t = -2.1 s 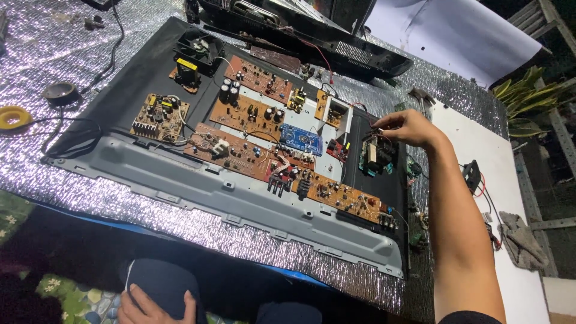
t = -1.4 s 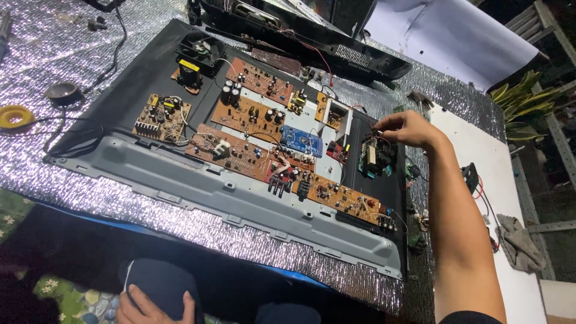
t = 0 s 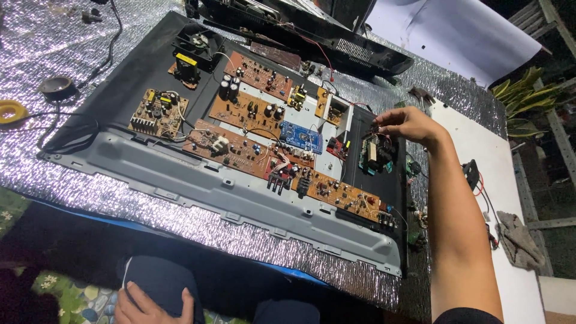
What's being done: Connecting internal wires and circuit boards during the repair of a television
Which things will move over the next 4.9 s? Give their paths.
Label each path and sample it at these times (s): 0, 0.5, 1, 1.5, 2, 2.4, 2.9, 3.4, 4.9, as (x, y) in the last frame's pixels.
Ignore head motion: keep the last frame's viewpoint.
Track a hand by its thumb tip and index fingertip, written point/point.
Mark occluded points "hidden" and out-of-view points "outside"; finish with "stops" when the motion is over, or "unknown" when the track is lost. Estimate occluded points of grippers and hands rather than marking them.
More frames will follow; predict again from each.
right hand: (383, 132)/(377, 125) (382, 132)/(375, 123) (381, 122)/(377, 122) (386, 120)/(382, 118) (384, 125)/(381, 124) (381, 129)/(379, 123) (382, 130)/(380, 125) (383, 132)/(381, 128) (377, 127)/(376, 126)

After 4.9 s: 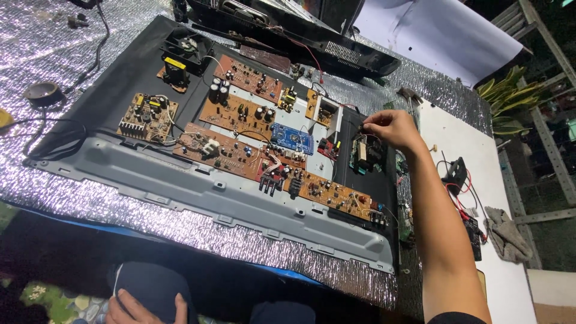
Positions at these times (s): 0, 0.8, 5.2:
thin red and black wire: (364, 129) (375, 128) (381, 135)
small green circuit board with black lead: (401, 166) (401, 166) (411, 178)
right hand: (366, 127)/(365, 126) (380, 134)/(379, 119) (416, 185)/(416, 177)

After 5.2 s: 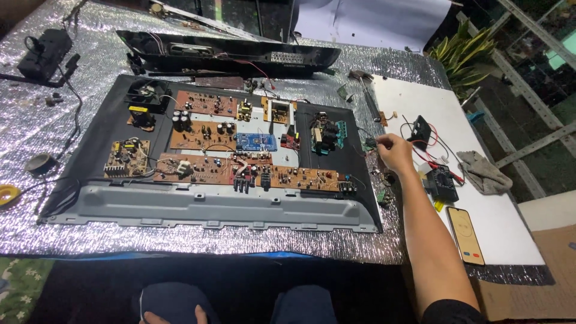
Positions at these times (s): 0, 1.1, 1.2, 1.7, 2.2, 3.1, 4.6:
small green circuit board with black lead: (371, 143) (400, 159) stops
small board with round metal part: (389, 177) (389, 177) (389, 177) (389, 177) (405, 179) (338, 154) (333, 162)
right hand: (379, 148)/(377, 141) (413, 169)/(415, 156) (398, 184)/(402, 166) (390, 190)/(395, 173) (393, 180)/(396, 178) (345, 153)/(348, 150) (345, 146)/(340, 140)

